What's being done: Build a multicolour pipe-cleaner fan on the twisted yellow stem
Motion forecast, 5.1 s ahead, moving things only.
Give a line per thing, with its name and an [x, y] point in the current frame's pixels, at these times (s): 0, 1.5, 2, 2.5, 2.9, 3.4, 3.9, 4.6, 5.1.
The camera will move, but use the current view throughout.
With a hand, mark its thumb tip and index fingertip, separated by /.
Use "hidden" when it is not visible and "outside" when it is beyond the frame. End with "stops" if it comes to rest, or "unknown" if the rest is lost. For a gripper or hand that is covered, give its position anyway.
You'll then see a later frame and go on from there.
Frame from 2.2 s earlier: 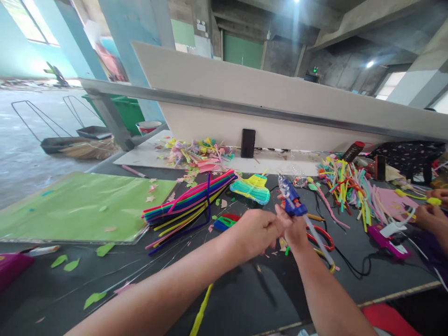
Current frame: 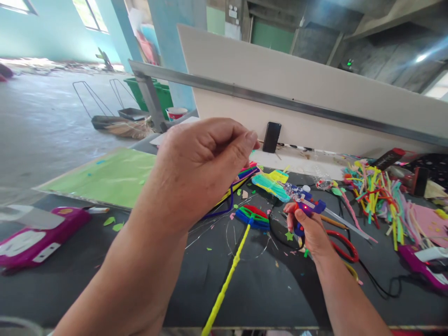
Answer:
multicolour pipe-cleaner fan on yellow stem: [251, 222] [251, 222] [251, 222] [251, 222] [251, 222] [254, 225] [273, 204] [277, 216] [268, 205]
blue hot glue gun: [305, 209] [310, 209] [337, 199] [317, 209] [312, 212] [317, 218] stops
right hand: [297, 210]/[291, 212] [300, 210]/[299, 218] [324, 201]/[320, 202] [311, 212]/[324, 210] [312, 217]/[322, 208] [277, 213]/[273, 205] [303, 204]/[297, 192] [290, 208]/[285, 204] [285, 208]/[280, 209]

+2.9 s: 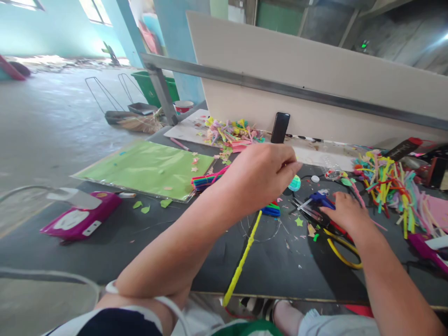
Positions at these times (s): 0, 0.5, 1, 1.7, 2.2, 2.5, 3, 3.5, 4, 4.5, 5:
multicolour pipe-cleaner fan on yellow stem: [266, 211] [268, 208] [288, 187] [290, 200] [281, 190] [280, 191] [282, 191] [282, 195] [282, 200] [280, 201] [282, 204]
left hand: [295, 163]/[290, 174] [266, 222]/[258, 219] [280, 199]/[275, 210] [270, 191]/[273, 201] [266, 188]/[264, 197] [264, 186]/[264, 192] [263, 186]/[263, 193] [264, 187]/[263, 191] [266, 190]/[263, 196] [266, 190]/[261, 197] [268, 195]/[264, 200]
right hand: [322, 205]/[332, 196] [289, 199]/[284, 192] [315, 189]/[309, 179] [302, 194]/[297, 190] [297, 194]/[291, 195] [295, 196]/[292, 195] [296, 196]/[294, 198] [297, 196]/[294, 195] [296, 199]/[295, 199] [295, 204]/[294, 204] [294, 207]/[296, 208]

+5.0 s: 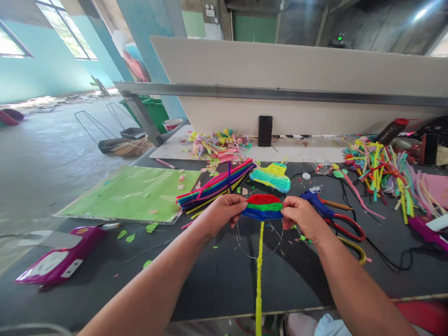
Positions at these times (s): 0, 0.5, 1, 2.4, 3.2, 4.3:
multicolour pipe-cleaner fan on yellow stem: [263, 212] [264, 211] [262, 209] [262, 203] [264, 201] [251, 185]
left hand: [250, 204]/[248, 209] [251, 204]/[247, 210] [247, 201]/[245, 208] [249, 208]/[253, 204] [246, 201]/[249, 193] [231, 186]/[236, 186]
right hand: [281, 211]/[283, 212] [283, 211]/[286, 213] [281, 208]/[283, 208] [282, 205]/[284, 200] [284, 203]/[285, 198] [264, 220]/[258, 220]

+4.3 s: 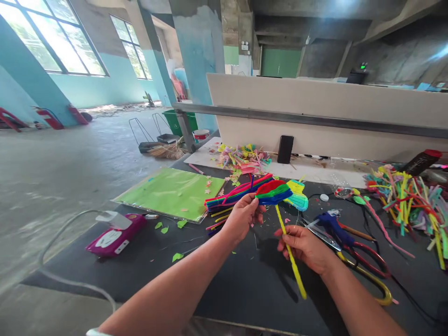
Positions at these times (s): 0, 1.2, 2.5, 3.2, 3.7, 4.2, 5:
multicolour pipe-cleaner fan on yellow stem: [275, 199] [303, 184] [297, 185] [296, 186] [325, 187] [352, 206] [313, 195]
bent dark purple pipe cleaner: [252, 186] [252, 186] [256, 196] [251, 191] [249, 188] [254, 192] [254, 188]
left hand: [258, 197]/[261, 197] [255, 206]/[253, 203] [255, 205]/[254, 205] [251, 192]/[246, 189] [246, 190]/[246, 183] [250, 194]/[252, 188] [250, 191]/[250, 187]
right hand: [285, 233]/[278, 233] [301, 216]/[296, 214] [298, 220]/[292, 217] [298, 220]/[297, 214] [316, 214]/[315, 224] [315, 221]/[318, 243] [302, 215]/[292, 211]

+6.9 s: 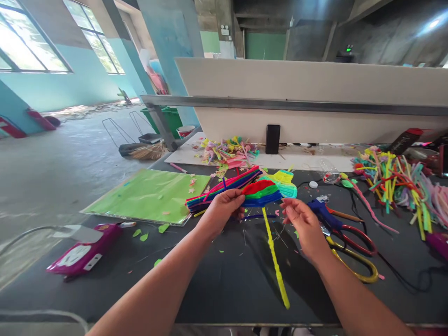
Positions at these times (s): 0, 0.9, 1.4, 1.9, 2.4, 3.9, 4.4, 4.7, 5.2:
multicolour pipe-cleaner fan on yellow stem: [262, 200] [270, 214] [272, 215] [278, 205] [271, 208] [270, 224] [273, 225] [271, 223] [264, 214]
left hand: [247, 197]/[245, 197] [256, 207]/[254, 205] [256, 209]/[254, 207] [253, 209]/[264, 208] [268, 224]/[271, 222] [261, 210]/[264, 212] [262, 213]/[265, 218] [260, 210]/[263, 215] [253, 201]/[254, 205]
right hand: [287, 209]/[283, 202] [292, 215]/[293, 208] [292, 215]/[294, 209] [300, 211]/[299, 205] [293, 214]/[293, 207] [289, 214]/[291, 218] [290, 214]/[291, 217] [290, 212]/[289, 215] [286, 217]/[286, 222]

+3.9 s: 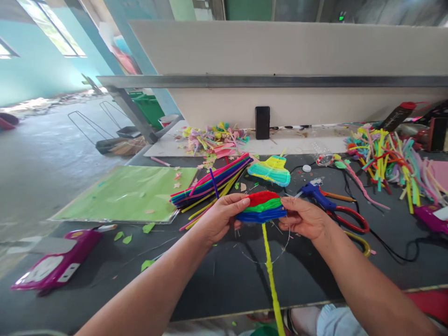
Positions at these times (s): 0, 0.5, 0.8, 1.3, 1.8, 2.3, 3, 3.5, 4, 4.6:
multicolour pipe-cleaner fan on yellow stem: [262, 214] [265, 215] [263, 213] [255, 204] [256, 205] [256, 204] [256, 213] [256, 233] [235, 262] [247, 248]
left hand: [250, 200]/[255, 202] [252, 203]/[256, 208] [250, 200]/[254, 205] [242, 192]/[244, 195] [244, 193]/[246, 196] [243, 193]/[244, 196] [247, 198]/[248, 202] [243, 209]/[255, 216] [208, 240]/[224, 242] [225, 232]/[233, 233]
right hand: [281, 202]/[284, 206] [283, 202]/[284, 205] [282, 200]/[281, 203] [278, 205]/[279, 210] [280, 209]/[276, 202] [279, 207]/[278, 203] [280, 195]/[274, 194] [270, 209]/[261, 203] [255, 240]/[249, 227] [270, 213]/[256, 211]

